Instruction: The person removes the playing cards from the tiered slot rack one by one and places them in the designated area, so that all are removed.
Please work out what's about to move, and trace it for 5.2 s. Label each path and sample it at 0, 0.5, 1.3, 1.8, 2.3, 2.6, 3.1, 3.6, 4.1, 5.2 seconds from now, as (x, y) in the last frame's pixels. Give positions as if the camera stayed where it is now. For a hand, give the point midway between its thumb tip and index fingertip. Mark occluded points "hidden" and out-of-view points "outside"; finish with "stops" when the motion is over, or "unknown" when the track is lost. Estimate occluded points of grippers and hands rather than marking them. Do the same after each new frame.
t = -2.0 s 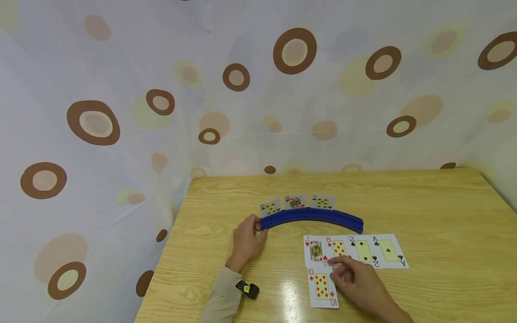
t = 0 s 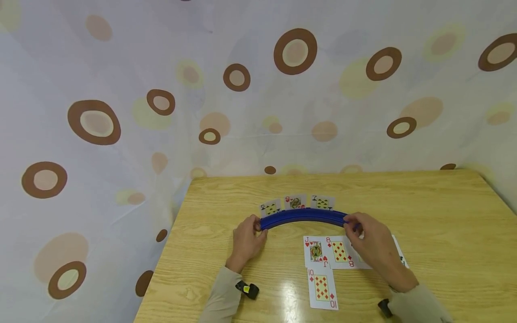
seven of clubs playing card: (323, 204) (323, 204) (322, 203) (326, 211) (338, 222) (344, 233) (348, 259) (350, 271) (349, 282) (348, 286)
right hand: (347, 221) (341, 204) (335, 199) (343, 206) (352, 218) (357, 229) (360, 248) (362, 259) (360, 268) (356, 252)

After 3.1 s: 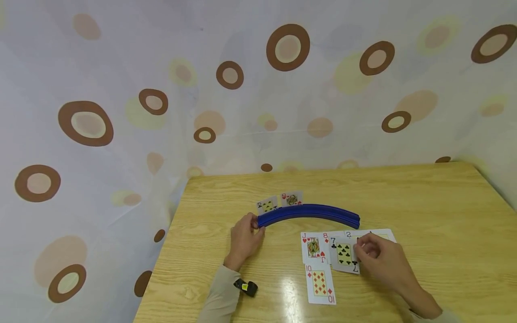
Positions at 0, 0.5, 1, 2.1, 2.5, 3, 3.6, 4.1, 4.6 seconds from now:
seven of clubs playing card: (345, 254) (347, 267) (347, 277) stops
right hand: (357, 244) (359, 254) (357, 263) (353, 247) (339, 231) (329, 210) (314, 199) (308, 199) (307, 201)

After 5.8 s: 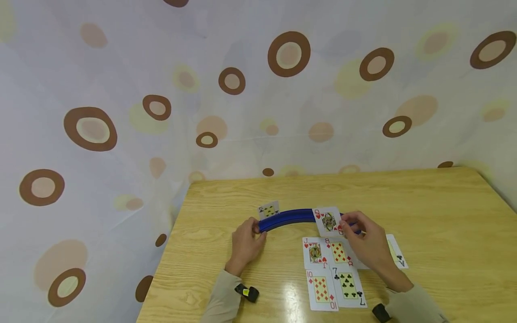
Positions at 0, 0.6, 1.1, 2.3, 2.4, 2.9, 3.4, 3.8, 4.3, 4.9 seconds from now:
queen of hearts playing card: (329, 222) (347, 232) (360, 241) (379, 278) stops
right hand: (343, 220) (360, 228) (374, 236) (390, 264) (389, 266) (387, 271) (389, 270) (376, 260) (355, 244) (332, 216)

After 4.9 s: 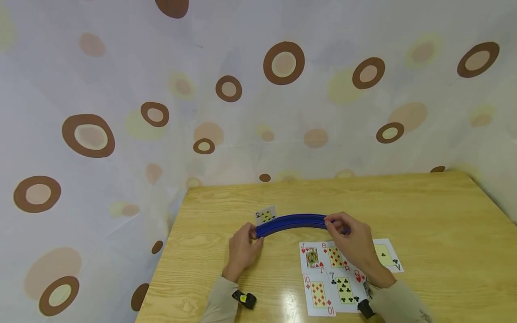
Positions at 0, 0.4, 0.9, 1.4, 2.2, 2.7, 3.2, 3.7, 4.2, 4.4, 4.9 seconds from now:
five of clubs playing card: (266, 215) (266, 215) (266, 215) (266, 215) (267, 215) (268, 216) (283, 213) (318, 219) (348, 232) (359, 238) (376, 258)
right hand: (329, 220) (313, 211) (293, 204) (284, 205) (279, 207) (280, 207) (298, 206) (332, 209) (360, 217) (371, 222) (388, 239)

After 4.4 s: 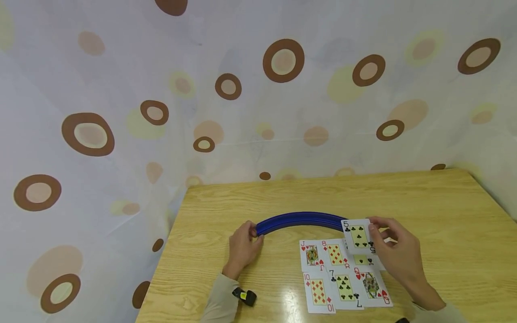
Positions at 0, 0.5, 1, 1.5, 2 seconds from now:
five of clubs playing card: (359, 236) (376, 256) (386, 269) (397, 279) (404, 286)
right hand: (370, 220) (387, 237) (396, 246) (404, 255) (411, 262)

